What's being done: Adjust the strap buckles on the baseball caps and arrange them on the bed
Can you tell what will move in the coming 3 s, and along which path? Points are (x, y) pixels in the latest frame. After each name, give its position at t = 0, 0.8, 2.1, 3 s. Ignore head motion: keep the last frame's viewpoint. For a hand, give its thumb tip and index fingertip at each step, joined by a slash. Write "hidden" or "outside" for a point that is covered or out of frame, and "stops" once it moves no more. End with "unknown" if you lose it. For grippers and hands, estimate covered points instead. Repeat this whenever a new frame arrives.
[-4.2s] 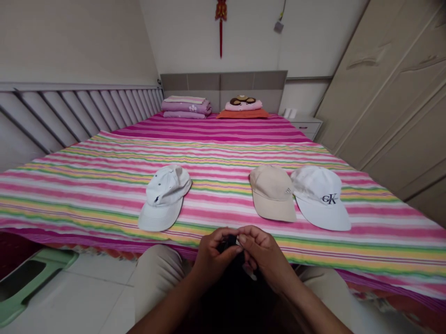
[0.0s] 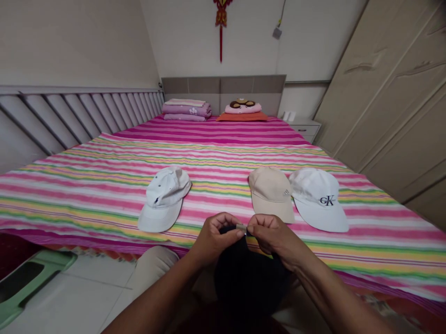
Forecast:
navy baseball cap: (249, 278) (247, 280) (247, 273) (240, 267)
left hand: (244, 232)/(239, 227) (235, 233)/(227, 232) (234, 226)/(235, 226) (215, 213)/(220, 217)
right hand: (246, 224)/(252, 231) (243, 237)/(241, 234) (255, 220)/(266, 237) (266, 229)/(246, 218)

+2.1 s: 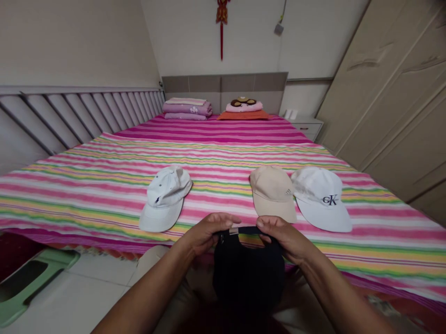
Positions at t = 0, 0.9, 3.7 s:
navy baseball cap: (249, 274) (242, 268) hidden
left hand: (235, 226)/(236, 226) (216, 213)/(221, 217) unknown
right hand: (257, 220)/(268, 237) (268, 229)/(248, 217) unknown

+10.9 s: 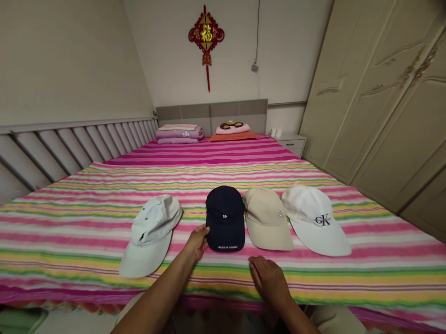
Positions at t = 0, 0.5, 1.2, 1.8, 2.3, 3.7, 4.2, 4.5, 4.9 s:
white cap with small dark logo and brass buckle: (151, 235) (151, 235) (152, 233) (138, 229) (139, 233) (219, 291) outside outside outside
left hand: (211, 228)/(213, 224) (206, 234)/(205, 227) (146, 269)/(145, 268) (134, 262)/(130, 256) (133, 266)/(130, 262) (185, 321)/(199, 300) (188, 300)/(192, 285) (188, 290)/(200, 286) (203, 295)/(212, 284)
right hand: (253, 263)/(249, 261) (253, 263)/(249, 262) (253, 266)/(250, 263) (253, 266)/(250, 263) (253, 264)/(249, 262) (240, 283)/(230, 261) outside/(255, 302) outside/(269, 298) (294, 320)/(273, 299)

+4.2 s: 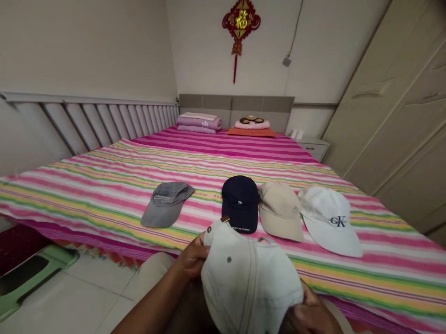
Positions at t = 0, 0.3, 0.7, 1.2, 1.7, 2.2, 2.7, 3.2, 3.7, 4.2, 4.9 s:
white cap with small dark logo and brass buckle: (249, 283) (255, 289) (259, 292) (249, 293) (241, 301) (240, 302) (240, 303) (235, 303) (236, 303) (235, 307) (236, 309)
left hand: (213, 254)/(216, 245) (214, 246)/(223, 246) (228, 251)/(234, 247) (235, 246)/(236, 237) (238, 254)/(238, 252) (239, 261)/(240, 245) (231, 248)/(235, 238) (228, 243)/(235, 238) (231, 251)/(236, 240) (234, 256)/(238, 242) (238, 258)/(241, 241)
right hand: (293, 299)/(269, 269) (299, 294)/(282, 268) (306, 282)/(287, 268) (303, 269)/(293, 269) (288, 253)/(273, 242) (277, 254)/(268, 252) (274, 257)/(263, 253) (262, 260)/(253, 255) (251, 264)/(252, 264) (250, 261)/(250, 254) (247, 260)/(249, 264)

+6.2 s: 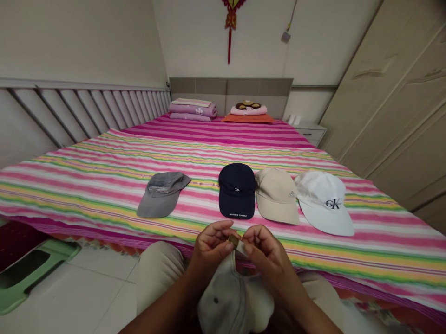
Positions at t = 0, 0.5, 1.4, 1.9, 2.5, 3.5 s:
white cap with small dark logo and brass buckle: (232, 295) (231, 291) (236, 282) (243, 283) (244, 288) (246, 284)
left hand: (234, 244)/(231, 223) (231, 239)/(229, 224) (241, 230)/(232, 221) (248, 229)/(240, 225) (245, 228)/(243, 230) (237, 239)/(235, 242)
right hand: (244, 241)/(248, 241) (244, 241)/(246, 254) (237, 241)/(236, 225) (247, 235)/(245, 235) (248, 243)/(246, 242) (259, 233)/(266, 245)

